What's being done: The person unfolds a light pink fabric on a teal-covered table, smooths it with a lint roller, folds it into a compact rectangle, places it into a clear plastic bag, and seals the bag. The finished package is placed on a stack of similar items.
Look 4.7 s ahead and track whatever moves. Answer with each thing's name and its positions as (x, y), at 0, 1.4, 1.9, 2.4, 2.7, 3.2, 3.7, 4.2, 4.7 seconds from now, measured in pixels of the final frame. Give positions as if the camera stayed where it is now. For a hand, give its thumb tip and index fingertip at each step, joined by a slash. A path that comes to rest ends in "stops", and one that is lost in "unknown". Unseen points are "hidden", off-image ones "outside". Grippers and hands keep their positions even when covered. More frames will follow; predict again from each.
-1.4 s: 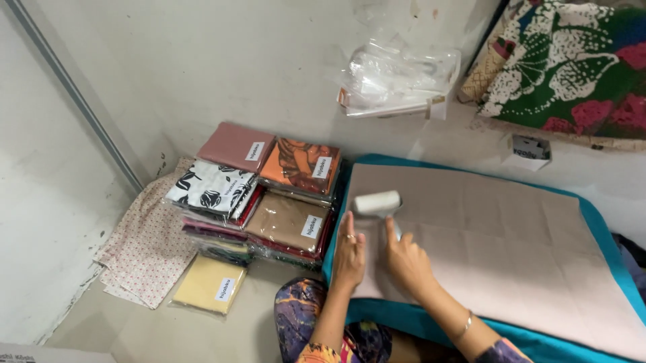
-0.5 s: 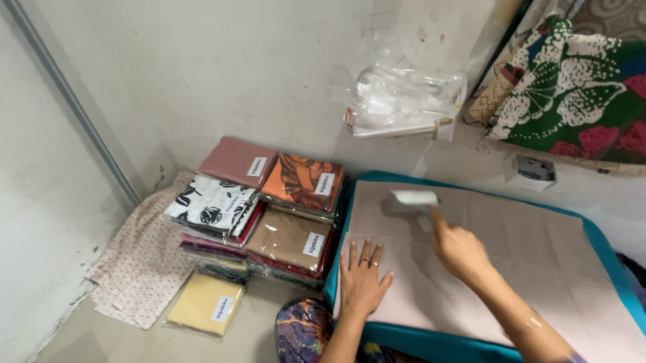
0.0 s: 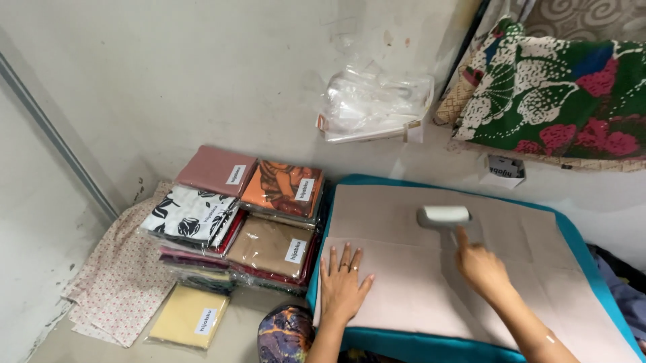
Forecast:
white lint roller: (447, 221) (500, 267) (495, 201) (553, 241) (517, 220) (371, 264) (376, 270) (380, 280) (371, 271)
left hand: (372, 276)/(357, 249) (373, 280)/(357, 251) (372, 275)/(357, 247) (372, 277)/(358, 247) (363, 270)/(351, 244) (359, 268)/(346, 244) (367, 274)/(353, 247) (361, 270)/(346, 245) (341, 262)/(339, 240)
right hand: (461, 252)/(464, 227) (516, 306)/(520, 274) (499, 227)/(509, 208) (560, 270)/(570, 248) (528, 246)/(533, 223) (397, 308)/(386, 273) (386, 305)/(390, 268) (421, 215)/(416, 165) (387, 311)/(380, 277)

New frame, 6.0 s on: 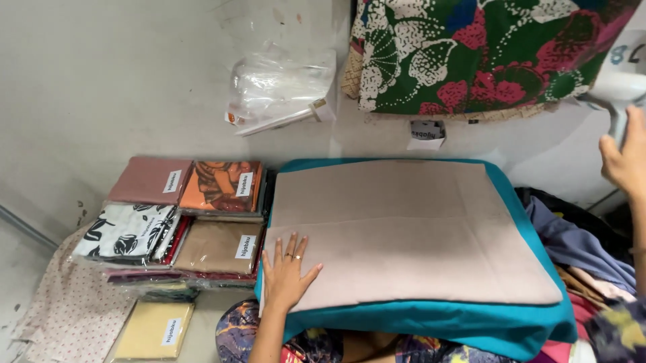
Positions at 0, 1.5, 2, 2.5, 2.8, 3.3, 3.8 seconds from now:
light pink fabric: (396, 234) (388, 227) (403, 234) (403, 234) (409, 232) (411, 220) (407, 220)
left hand: (321, 266)/(304, 237) (269, 303)/(258, 284) (319, 269)/(320, 246) (319, 222)/(320, 207) (309, 190)/(316, 176) (305, 175)/(305, 172) (294, 182)/(301, 174)
right hand: (609, 137)/(626, 106) (538, 264)/(553, 249) unknown

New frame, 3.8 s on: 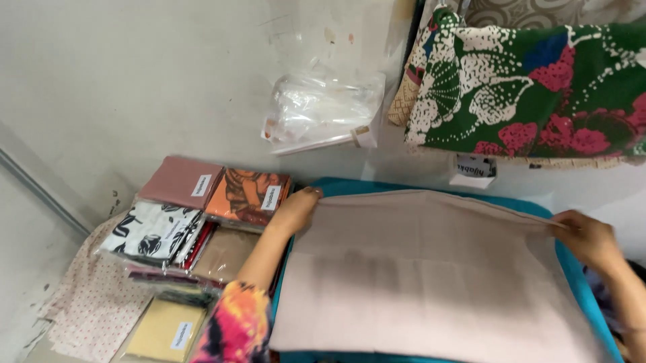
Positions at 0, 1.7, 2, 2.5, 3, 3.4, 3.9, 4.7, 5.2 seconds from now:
light pink fabric: (429, 274) (439, 271) (423, 289) stops
left hand: (310, 208)/(319, 200) (251, 259)/(263, 263) (265, 308)/(271, 307) (359, 274)/(359, 260) (332, 269)/(324, 245) stops
right hand: (555, 231)/(558, 226) outside/(637, 305) (592, 362)/(584, 352) (417, 276)/(415, 260) (513, 295)/(530, 272) (472, 246)/(482, 176) (401, 225)/(395, 145) unknown

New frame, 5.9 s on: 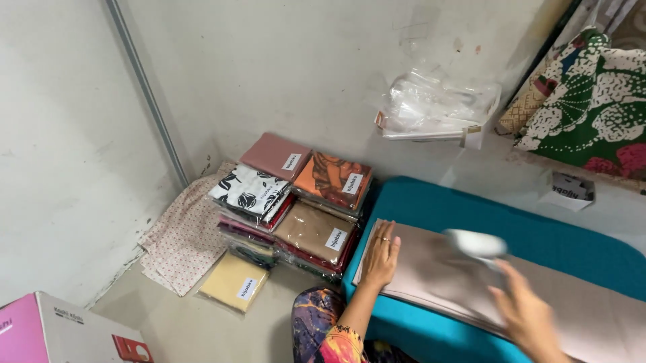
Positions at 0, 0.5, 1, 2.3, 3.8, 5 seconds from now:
light pink fabric: (500, 297) (500, 297) (500, 297) (500, 297) (457, 277) (431, 267)
white lint roller: (479, 254) (422, 278) (501, 267) outside hidden hidden
left hand: (397, 238)/(393, 222) (391, 237)/(394, 219) (415, 259)/(402, 233) (429, 304)/(431, 272) (408, 249)/(414, 248) (379, 244)/(376, 231)
right hand: (496, 296)/(502, 264) (434, 316)/(432, 280) (509, 301)/(509, 275) unknown

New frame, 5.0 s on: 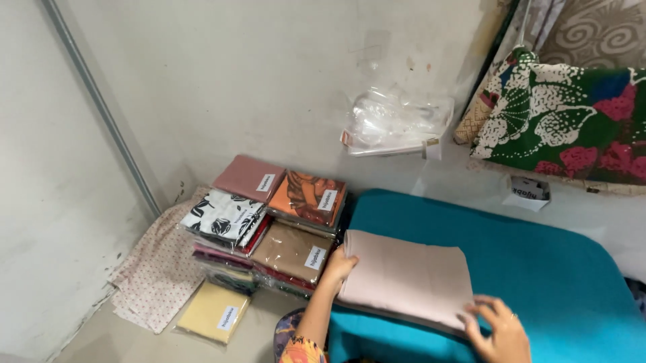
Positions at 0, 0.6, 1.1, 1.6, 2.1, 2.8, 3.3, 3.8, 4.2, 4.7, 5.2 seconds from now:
light pink fabric: (406, 280) (412, 285) (411, 284) (411, 279) (401, 275) (450, 319) (432, 307) (423, 311) (430, 311) (462, 273) (455, 299)
left hand: (355, 261)/(352, 247) (358, 262)/(355, 251) (365, 260)/(349, 235) (400, 275)/(385, 249) (447, 328)/(441, 282) (459, 346)/(480, 326) (420, 330)/(427, 330) (394, 325)/(386, 316) (400, 312)/(382, 293) (431, 303)/(430, 292) (418, 279)/(406, 281)
right hand: (464, 325)/(463, 317) (440, 248)/(448, 261) (438, 255)/(448, 244) (436, 302)/(450, 274) (461, 299)/(455, 279) (540, 333)/(528, 325) (449, 266)/(444, 264) (431, 266)/(433, 260) (438, 281)/(438, 266) (520, 313)/(506, 294) (494, 305)/(499, 293)

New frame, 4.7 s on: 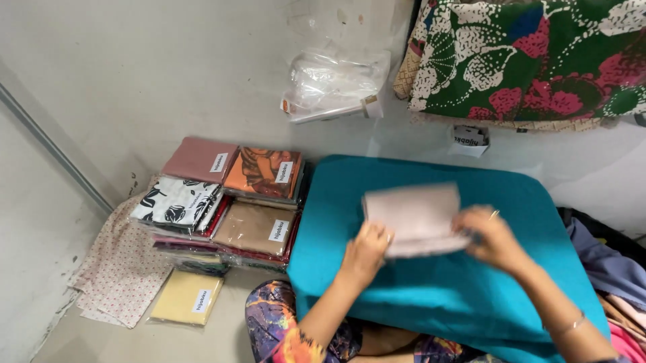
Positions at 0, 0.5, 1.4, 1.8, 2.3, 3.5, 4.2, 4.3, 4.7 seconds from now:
light pink fabric: (414, 220) (414, 245) (414, 227) (416, 224) (418, 228) (418, 228) (421, 230) (421, 230) (426, 216)
left hand: (388, 252)/(386, 242) (380, 232)/(370, 236) (372, 216)/(366, 204) (394, 226)/(384, 198) (375, 185)/(370, 189) (375, 191)/(370, 188) (419, 200)/(411, 200) (425, 189)/(403, 193) (422, 170)/(418, 171)
right hand: (468, 248)/(455, 233) (449, 245)/(453, 234) (446, 179)/(449, 170) (439, 224)/(441, 206) (434, 193)/(442, 194) (427, 188)/(437, 187) (425, 183)/(432, 181) (423, 186)/(425, 181) (453, 186)/(451, 169)

